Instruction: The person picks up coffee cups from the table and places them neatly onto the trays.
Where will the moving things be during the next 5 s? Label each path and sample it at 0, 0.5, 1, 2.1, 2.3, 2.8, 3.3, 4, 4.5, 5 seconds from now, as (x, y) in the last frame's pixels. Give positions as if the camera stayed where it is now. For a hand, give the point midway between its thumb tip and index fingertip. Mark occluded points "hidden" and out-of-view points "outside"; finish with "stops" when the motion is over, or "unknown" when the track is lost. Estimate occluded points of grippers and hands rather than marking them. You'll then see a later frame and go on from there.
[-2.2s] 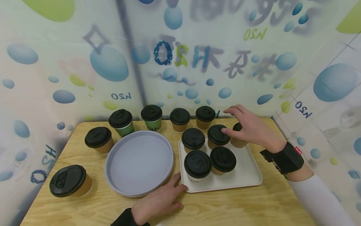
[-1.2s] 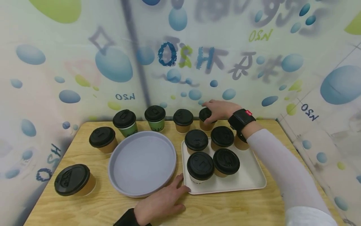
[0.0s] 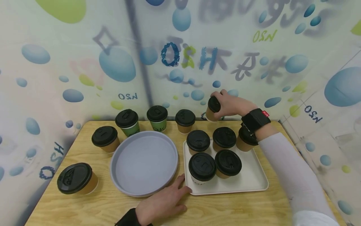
brown paper cup with black lid: (214, 109) (232, 108) (252, 118) (263, 159) (260, 162) (255, 165) (269, 160) stops
white rectangular tray: (226, 166) (226, 166) (226, 166) (226, 166) (226, 166) (226, 166) (227, 166) (242, 162) stops
left hand: (187, 203) (187, 203) (187, 202) (187, 201) (187, 202) (187, 202) (189, 201) (205, 196) (184, 169) (177, 129)
right hand: (210, 106) (228, 104) (250, 113) (260, 153) (256, 159) (247, 161) (268, 146) (281, 140) (282, 142) (283, 143)

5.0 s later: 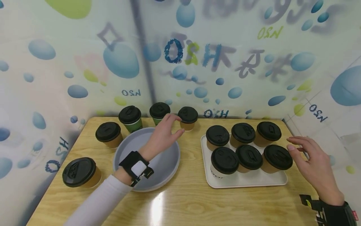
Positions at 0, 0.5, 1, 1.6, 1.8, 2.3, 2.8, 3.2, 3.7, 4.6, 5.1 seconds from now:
brown paper cup with black lid: (188, 118) (188, 118) (190, 118) (190, 117) (186, 119) (167, 131) (167, 139) (152, 131) stops
left hand: (180, 126) (186, 113) (188, 113) (188, 112) (183, 114) (164, 126) (164, 135) (157, 135) (157, 176) (169, 174) (170, 171)
right hand: (286, 143) (287, 145) (286, 146) (283, 147) (282, 147) (281, 148) (279, 149) (267, 150) (212, 170) (176, 176) (179, 166)

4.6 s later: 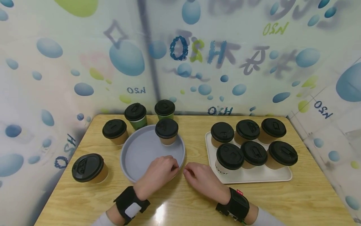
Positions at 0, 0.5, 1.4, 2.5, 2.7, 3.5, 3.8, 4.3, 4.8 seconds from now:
green paper cup with black lid: (165, 111) (165, 111) (165, 112) (177, 109) (181, 110) (174, 139) (172, 142) (174, 138) (174, 138)
left hand: (175, 170) (175, 167) (174, 172) (174, 172) (174, 171) (173, 172) (174, 172) (173, 174) (166, 178)
right hand: (181, 172) (185, 162) (164, 105) (169, 106) (174, 108) (169, 137) (168, 141) (175, 137) (188, 157)

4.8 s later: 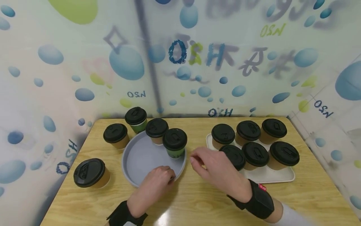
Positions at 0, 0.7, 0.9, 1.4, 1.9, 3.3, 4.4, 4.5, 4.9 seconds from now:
brown paper cup with black lid: (92, 174) (92, 174) (92, 174) (92, 174) (92, 174) (106, 163) (165, 159) (168, 159) (168, 161)
left hand: (167, 180) (174, 176) (174, 175) (157, 160) (110, 151) (101, 159) (163, 157) (165, 158) (165, 161)
right hand: (189, 159) (185, 167) (184, 168) stops

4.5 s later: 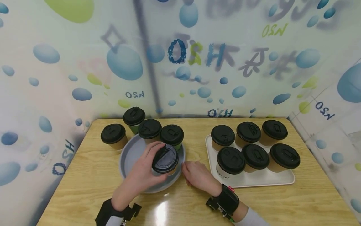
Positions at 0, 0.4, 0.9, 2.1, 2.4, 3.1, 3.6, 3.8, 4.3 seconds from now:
left hand: (164, 160) (163, 163) (163, 165) (138, 151) (125, 147) (105, 135) (112, 132) (110, 132) (105, 136)
right hand: (180, 171) (180, 171) (181, 170) (177, 183) (175, 182) (176, 180) stops

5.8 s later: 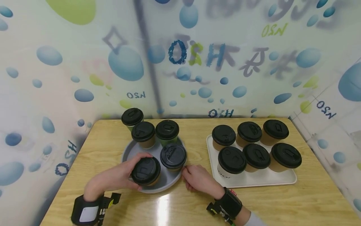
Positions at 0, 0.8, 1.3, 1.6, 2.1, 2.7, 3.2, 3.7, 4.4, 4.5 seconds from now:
brown paper cup with black lid: (147, 172) (154, 174) stops
green paper cup with black lid: (133, 119) (133, 119) (133, 119) (133, 119) (133, 119) (133, 119) (134, 118) (136, 116) (114, 112) (111, 112)
left hand: (144, 173) (150, 176) (144, 166) (128, 158) (116, 131) (125, 111) (134, 110) (136, 112) (110, 101) (105, 101)

